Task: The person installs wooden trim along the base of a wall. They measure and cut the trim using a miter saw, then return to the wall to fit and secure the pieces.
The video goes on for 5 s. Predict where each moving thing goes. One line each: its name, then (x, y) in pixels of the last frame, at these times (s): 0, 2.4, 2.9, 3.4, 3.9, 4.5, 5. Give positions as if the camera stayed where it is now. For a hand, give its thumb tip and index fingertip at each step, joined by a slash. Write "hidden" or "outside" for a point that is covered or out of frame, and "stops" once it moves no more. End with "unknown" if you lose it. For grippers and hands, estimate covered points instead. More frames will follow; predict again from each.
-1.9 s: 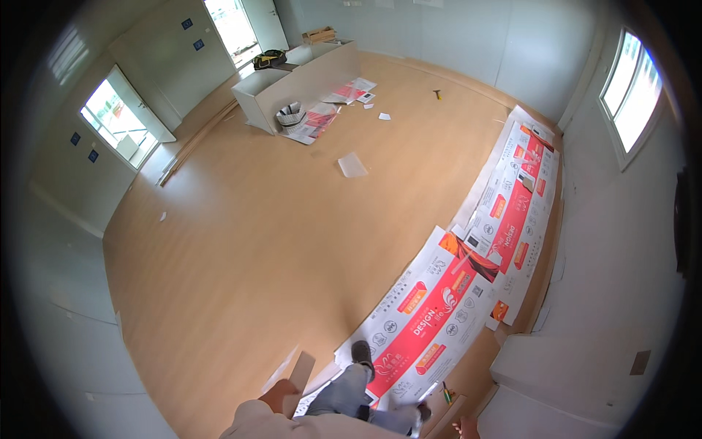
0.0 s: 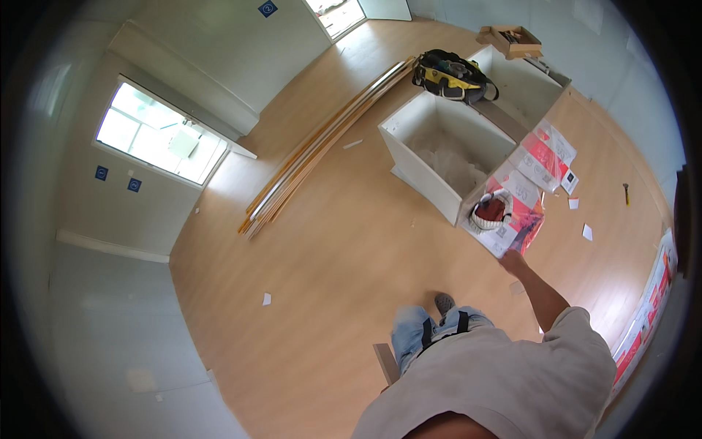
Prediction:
short wooden trim piece: (391, 371) (328, 29) (337, 37) (321, 5) (304, 7) (286, 14) (289, 32)
left hand: (396, 386)/(393, 386) (326, 30)/(325, 32) (340, 34)/(337, 40) (321, 4)/(320, 7) (305, 6)/(304, 8) (286, 14)/(285, 15) (291, 31)/(289, 31)
right hand: (499, 260)/(504, 260) outside outside outside outside outside (313, 17)/(314, 18)

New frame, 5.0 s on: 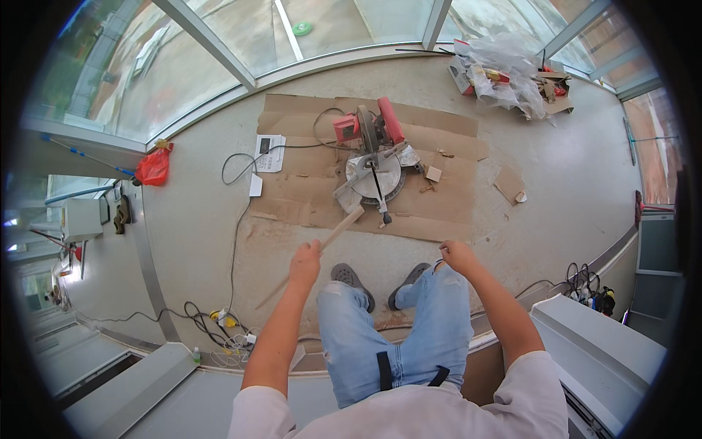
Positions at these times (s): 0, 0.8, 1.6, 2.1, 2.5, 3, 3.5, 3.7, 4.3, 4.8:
short wooden trim piece: (313, 256) (331, 197) stops
left hand: (320, 256)/(315, 249) (343, 194)/(339, 191) stops
right hand: (444, 250)/(442, 250) (400, 189)/(405, 191) (383, 204)/(380, 218) (415, 166)/(410, 170) (390, 95)/(391, 99) (408, 179)/(408, 186) (383, 209)/(379, 219) (381, 208)/(376, 220) (372, 220)/(380, 209) (377, 220)/(383, 210)

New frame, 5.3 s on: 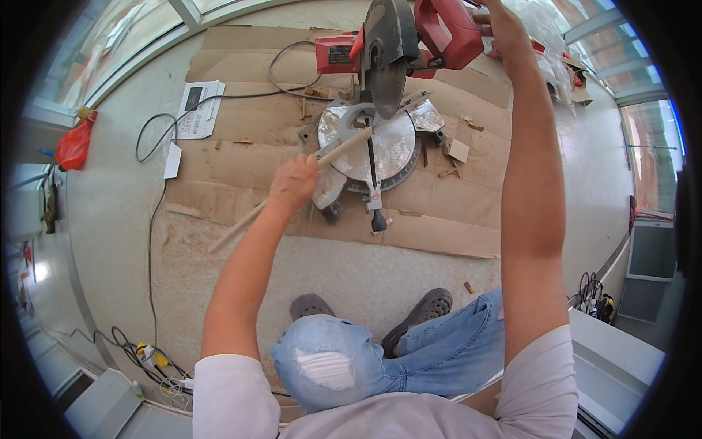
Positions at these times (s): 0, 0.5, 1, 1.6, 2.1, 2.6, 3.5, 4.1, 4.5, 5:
short wooden trim piece: (290, 184) (290, 188) (291, 183) (293, 183) (291, 185) (291, 185) (291, 183) (208, 250) hidden hidden
red miter saw: (376, 108) (380, 113) (379, 116) (378, 118) (376, 122) (374, 132) (376, 121) (394, 106) stops
left hand: (313, 175)/(306, 170) (318, 174)/(311, 169) (320, 173)/(311, 168) (320, 173)/(310, 169) (319, 173)/(311, 168) (319, 173)/(311, 168) (321, 170)/(312, 166) (227, 260)/(224, 235) unknown
right hand: (470, 1)/(465, 11) (447, 27)/(455, 31) (445, 29)/(452, 31) (454, 28)/(454, 29) (454, 53)/(461, 54) (457, 113)/(465, 105) (453, 62)/(458, 59) (480, 79)/(478, 73) (522, 425)/(513, 427) unknown

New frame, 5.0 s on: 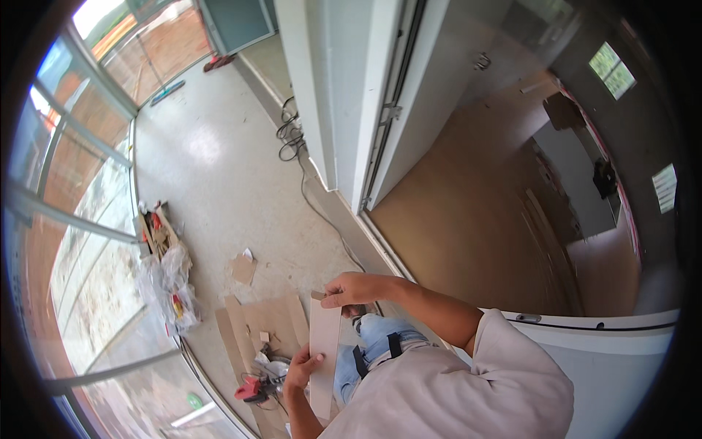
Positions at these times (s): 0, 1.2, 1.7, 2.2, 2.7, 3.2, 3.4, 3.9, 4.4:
short wooden trim piece: (324, 353) (493, 156) (517, 160) (543, 164) (586, 183) (605, 213) (610, 217) (619, 221) (628, 216)
left hand: (322, 356)/(323, 347) (502, 155)/(497, 158) (524, 162)/(516, 158) (544, 165)/(538, 160) (586, 181)/(583, 177) (606, 213)/(603, 209) (611, 217)/(608, 214) (620, 221)/(618, 219) (630, 216)/(627, 213)
right hand: (323, 302)/(335, 310) (509, 273)/(508, 277) (529, 251)/(527, 256) (608, 238)/(607, 241) (593, 229)/(590, 230) (618, 282)/(617, 282) (628, 280)/(628, 280) (624, 271)/(622, 271) (636, 267)/(636, 266)

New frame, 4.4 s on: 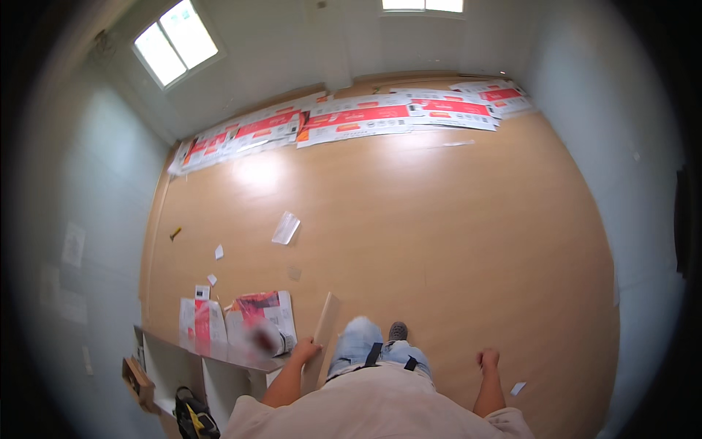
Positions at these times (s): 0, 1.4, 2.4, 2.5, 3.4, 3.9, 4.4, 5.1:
short wooden trim piece: (321, 344) (356, 139) (350, 78) (350, 80) (347, 96) stops
long wooden trim strip: hidden (413, 80) (413, 80) (413, 80) (396, 91) stops
left hand: (320, 347)/(311, 344) (359, 139)/(353, 143) (350, 78)/(348, 79) (351, 80)/(349, 81) (348, 96)/(346, 96) stops
right hand: (482, 349)/(478, 349) (455, 100)/(454, 102) (404, 74)/(406, 75) (401, 73)/(402, 75) (376, 80)/(376, 78) stops

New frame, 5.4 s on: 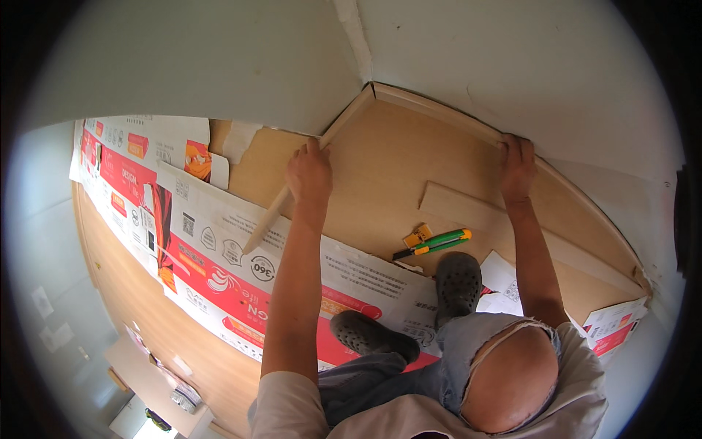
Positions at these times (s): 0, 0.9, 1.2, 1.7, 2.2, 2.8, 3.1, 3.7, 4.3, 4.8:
right hand: (504, 142)/(507, 136) (497, 139)/(504, 135) (493, 139)/(503, 136) (493, 139)/(505, 135) (492, 138)/(503, 135) (495, 138)/(504, 135) (494, 139)/(504, 135) (495, 139)/(503, 135) (496, 141)/(502, 135) (511, 155)/(516, 152)

